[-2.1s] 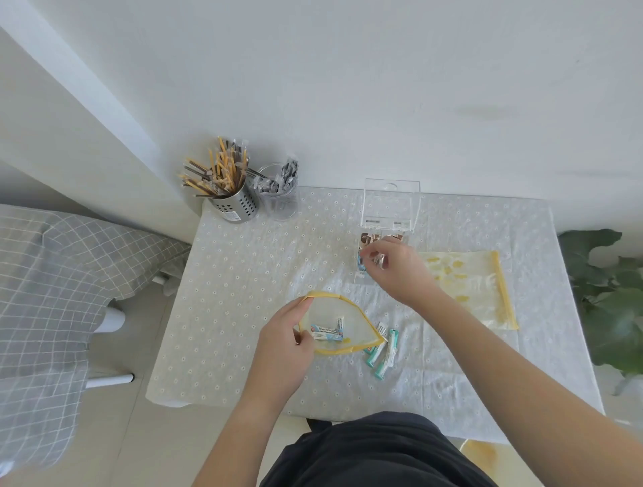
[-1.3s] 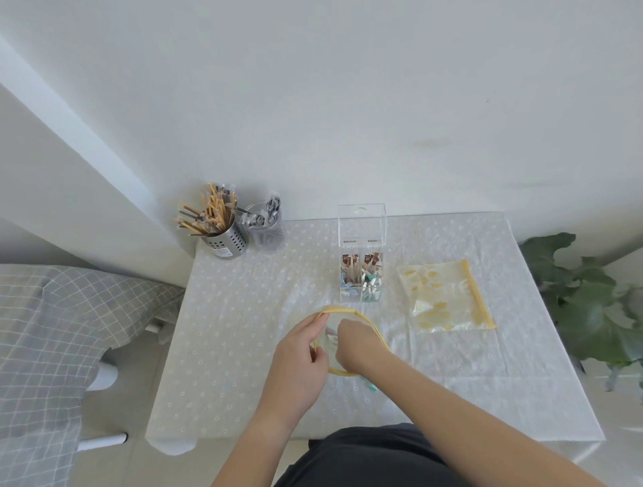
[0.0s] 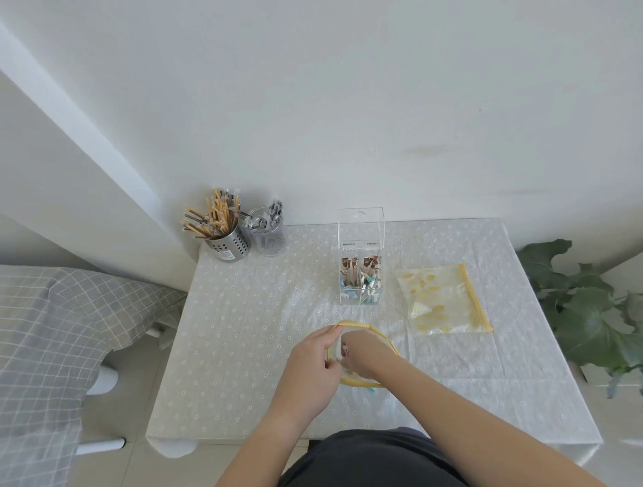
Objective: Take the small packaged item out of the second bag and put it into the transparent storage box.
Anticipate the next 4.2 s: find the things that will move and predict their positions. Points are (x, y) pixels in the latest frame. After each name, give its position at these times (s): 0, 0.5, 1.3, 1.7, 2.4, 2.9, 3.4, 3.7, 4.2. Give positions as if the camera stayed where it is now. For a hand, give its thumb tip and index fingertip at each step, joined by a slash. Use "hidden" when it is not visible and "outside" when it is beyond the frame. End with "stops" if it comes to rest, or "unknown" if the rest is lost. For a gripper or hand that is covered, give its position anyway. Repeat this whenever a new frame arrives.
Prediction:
clear zip bag with yellow seal: (344, 351) (337, 343) (324, 337) (325, 336) (330, 326) (351, 340) (349, 338) (332, 343) (331, 330)
blue and white sachet: (353, 326) (364, 285) (346, 286) stops
small bunch of blue and white sachets: (319, 342) (319, 342) (319, 342) (319, 342) (319, 342) (325, 341) (332, 341) (336, 340) (355, 255)
left hand: (329, 360)/(343, 318) (304, 357)/(310, 316) (290, 354)/(292, 315) (292, 348)/(294, 311) (309, 343)/(317, 304) (322, 354)/(334, 310) (319, 355)/(329, 307) (319, 352)/(329, 307) (298, 343)/(300, 302)
right hand: (348, 356)/(353, 360) (369, 281)/(367, 282) (364, 277)/(354, 284) (367, 275)/(353, 280) (343, 342)/(335, 334) (345, 347)/(345, 347) (335, 352)/(341, 358) (348, 340)/(337, 337) (362, 257)/(362, 255)

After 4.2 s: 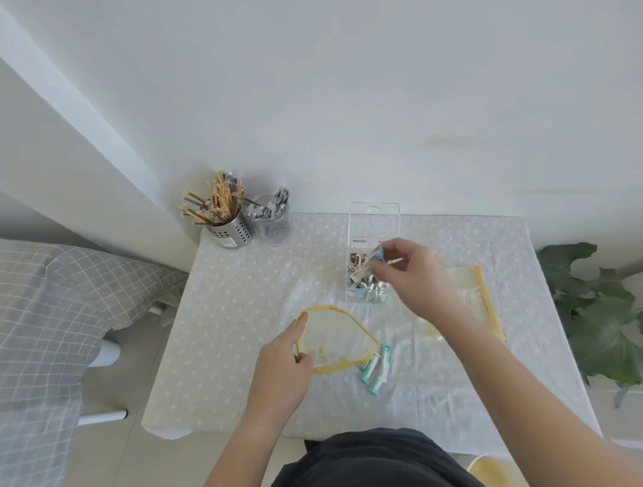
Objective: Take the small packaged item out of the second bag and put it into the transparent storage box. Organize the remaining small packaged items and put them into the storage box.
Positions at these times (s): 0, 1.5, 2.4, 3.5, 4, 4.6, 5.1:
clear zip bag with yellow seal: (336, 339) (330, 348) (345, 341) (311, 331) (294, 332) stops
small bunch of blue and white sachets: (368, 261) (355, 280) stops
green and white sachets: (370, 367) (370, 367) (370, 367) (370, 367) (371, 351) (368, 358) (368, 353)
green and white sachets: (381, 371) (381, 371) (381, 371) (381, 371) (381, 368) (387, 373) (394, 366)
left hand: (300, 353)/(304, 308) (296, 361)/(296, 318) (321, 304)/(305, 275) (300, 352)/(292, 334) (372, 358)/(369, 348) (372, 367)/(358, 363) (371, 354)/(368, 356)
right hand: (375, 264)/(376, 262) (372, 279)/(370, 288) (379, 338)/(380, 344) (399, 352)/(401, 348) (385, 358)/(392, 367) (379, 372)/(397, 382) (394, 363)/(397, 370)

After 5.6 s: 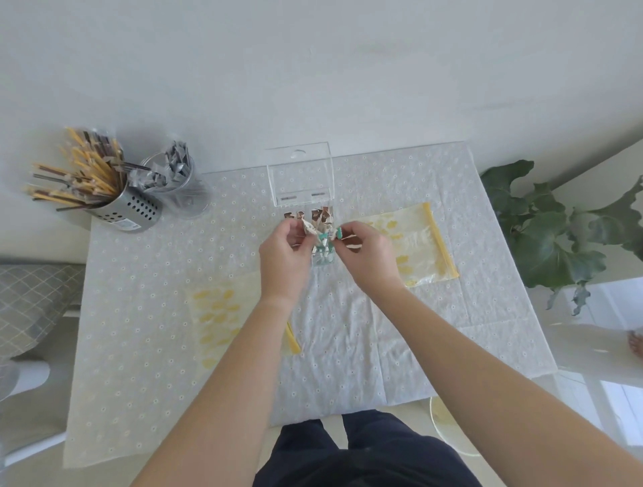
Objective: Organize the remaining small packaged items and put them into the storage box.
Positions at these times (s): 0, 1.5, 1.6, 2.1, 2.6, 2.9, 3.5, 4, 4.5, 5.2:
green and white sachets: (312, 231) (302, 232) (303, 232) (303, 233) (303, 233) (307, 234) (315, 232) (319, 233) (322, 234) (321, 244)
green and white sachets: (343, 236) (326, 238) (325, 238) (325, 237) (322, 240) (329, 240) (326, 249) stops
left hand: (313, 235)/(312, 229) (296, 239)/(307, 227) (295, 240)/(306, 228) (294, 240)/(304, 227) (296, 241)/(305, 227) (303, 239)/(309, 227) (312, 233)/(316, 226) (308, 234)/(318, 232) (312, 236)/(319, 237) (301, 245)/(300, 229)
right hand: (337, 241)/(337, 237) (328, 234)/(330, 237) (340, 233)/(333, 238) (313, 226)/(318, 225) (335, 233)/(343, 242) (333, 240)/(330, 246) (326, 237)/(329, 240) (322, 237)/(323, 238) (336, 238)/(335, 243) (341, 238)/(335, 240)

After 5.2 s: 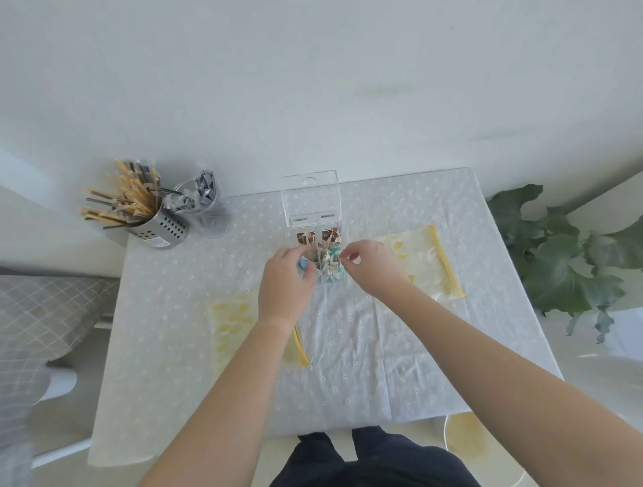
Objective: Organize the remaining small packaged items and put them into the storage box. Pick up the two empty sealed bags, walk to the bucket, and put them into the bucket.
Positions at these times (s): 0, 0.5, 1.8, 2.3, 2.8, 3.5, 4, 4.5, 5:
clear zip bag with yellow seal: (248, 326) (248, 326) (280, 344) (282, 345) (364, 331) (446, 365) (533, 467) (531, 486) (489, 446)
clear zip bag with yellow seal: (418, 264) (418, 264) (395, 314) (390, 313) (420, 343) (464, 362) (565, 469) outside (512, 446)
left hand: (310, 262)/(309, 247) (276, 321)/(260, 296) (321, 368)/(322, 362) (328, 353)/(319, 359) (394, 364)/(389, 374) (420, 358)/(420, 352) (518, 445)/(520, 437) (518, 475)/(510, 462) (473, 433)/(470, 426)
right hand: (347, 256)/(341, 258) (324, 309)/(324, 301) (404, 333)/(398, 317) (424, 325)/(434, 318) (424, 339)/(418, 335) (502, 402)/(496, 378) outside outside (527, 473)/(530, 477)

